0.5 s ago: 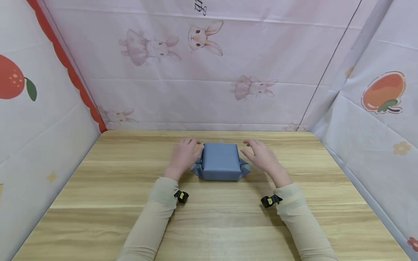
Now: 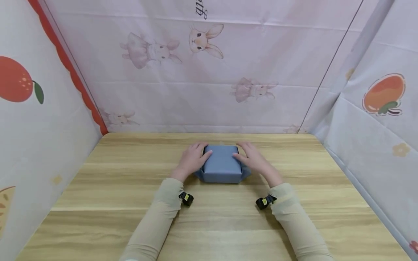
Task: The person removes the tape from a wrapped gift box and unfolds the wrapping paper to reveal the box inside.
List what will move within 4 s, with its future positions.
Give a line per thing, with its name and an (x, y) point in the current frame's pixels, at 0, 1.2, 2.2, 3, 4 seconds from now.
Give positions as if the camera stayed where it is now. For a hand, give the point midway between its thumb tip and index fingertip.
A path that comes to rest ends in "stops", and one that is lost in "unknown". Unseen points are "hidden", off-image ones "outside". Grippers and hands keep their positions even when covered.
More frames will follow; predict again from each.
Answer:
blue wrapping paper: (221, 165) (223, 165) (222, 174) (223, 193) (223, 196)
left hand: (208, 147) (209, 149) (203, 176) (201, 204) (197, 202)
right hand: (232, 148) (231, 150) (246, 177) (245, 202) (246, 205)

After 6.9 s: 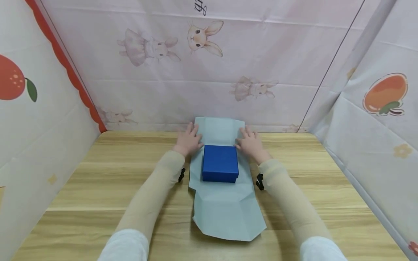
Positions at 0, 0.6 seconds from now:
left hand: (200, 138) (200, 148)

